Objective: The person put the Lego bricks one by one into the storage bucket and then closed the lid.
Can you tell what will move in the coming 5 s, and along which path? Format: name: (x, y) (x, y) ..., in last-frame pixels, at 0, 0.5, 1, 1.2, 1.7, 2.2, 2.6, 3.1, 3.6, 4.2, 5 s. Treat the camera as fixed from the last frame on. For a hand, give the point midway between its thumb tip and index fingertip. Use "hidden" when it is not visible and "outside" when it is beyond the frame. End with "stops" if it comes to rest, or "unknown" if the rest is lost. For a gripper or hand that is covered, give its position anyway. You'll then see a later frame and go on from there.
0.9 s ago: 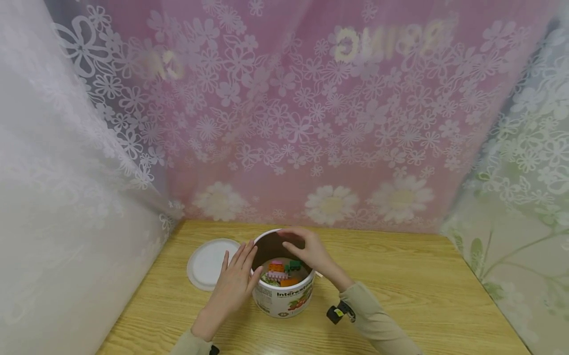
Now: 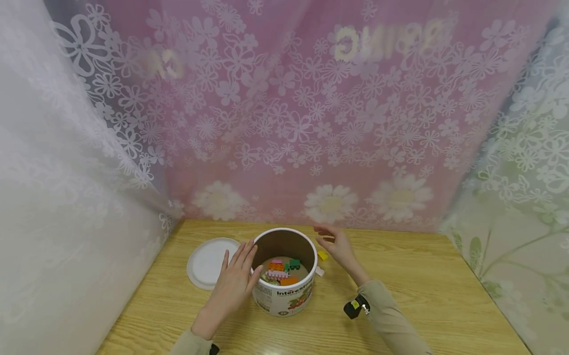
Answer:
yellow Lego brick: (322, 255) (322, 255) (322, 254) (323, 254) (322, 254) (323, 252) (324, 239) (315, 230) (303, 232) (290, 236) (285, 261)
right hand: (321, 232) (324, 242) (325, 250) (327, 253) (329, 252) (328, 252) (329, 239) (320, 230) (308, 232) (295, 236) (294, 233)

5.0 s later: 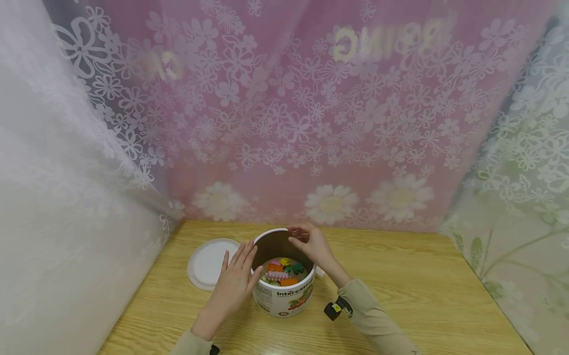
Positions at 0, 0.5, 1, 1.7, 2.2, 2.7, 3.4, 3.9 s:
white Lego brick: (320, 272) (320, 272) (320, 272) (320, 272) (320, 272) (320, 271) (322, 268) (323, 252)
right hand: (294, 233) (299, 229) (313, 227) (322, 240) (320, 252) (321, 268) (324, 268) (325, 252)

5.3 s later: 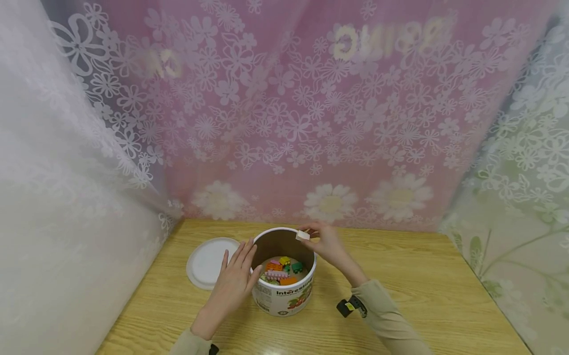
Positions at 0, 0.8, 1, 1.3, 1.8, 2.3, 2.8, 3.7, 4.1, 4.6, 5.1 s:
white Lego brick: (303, 235) (295, 242) (288, 270) stops
round white bucket lid: (213, 263) (213, 263) (213, 263) (213, 263) (213, 263) (213, 263) (213, 263) (213, 263) (211, 265) (204, 272) (198, 287)
right hand: (305, 236) (298, 243) (298, 242) (299, 239) (300, 235) (294, 236) (267, 242) (227, 255) (220, 265) (216, 277) (229, 284)

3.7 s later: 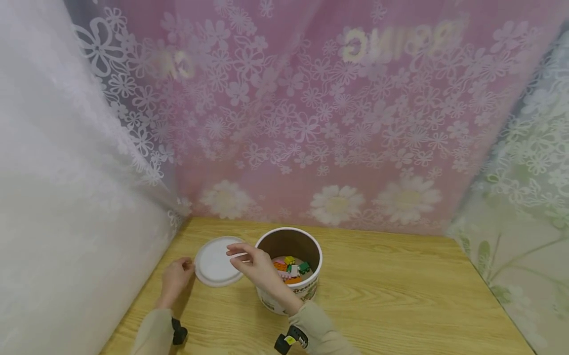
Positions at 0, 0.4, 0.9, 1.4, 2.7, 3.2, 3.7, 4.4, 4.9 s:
round white bucket lid: (220, 261) (219, 262) (212, 268) (207, 282) (199, 282) (198, 270) (208, 257) (246, 244) (269, 241)
left hand: (199, 262) (198, 265) (190, 270) (186, 274) (185, 266) (181, 255) (187, 243) (220, 233) (242, 230)
right hand: (235, 253) (228, 262) (223, 274) (236, 281) (233, 277) (232, 265) (247, 250) (286, 236) (311, 234)

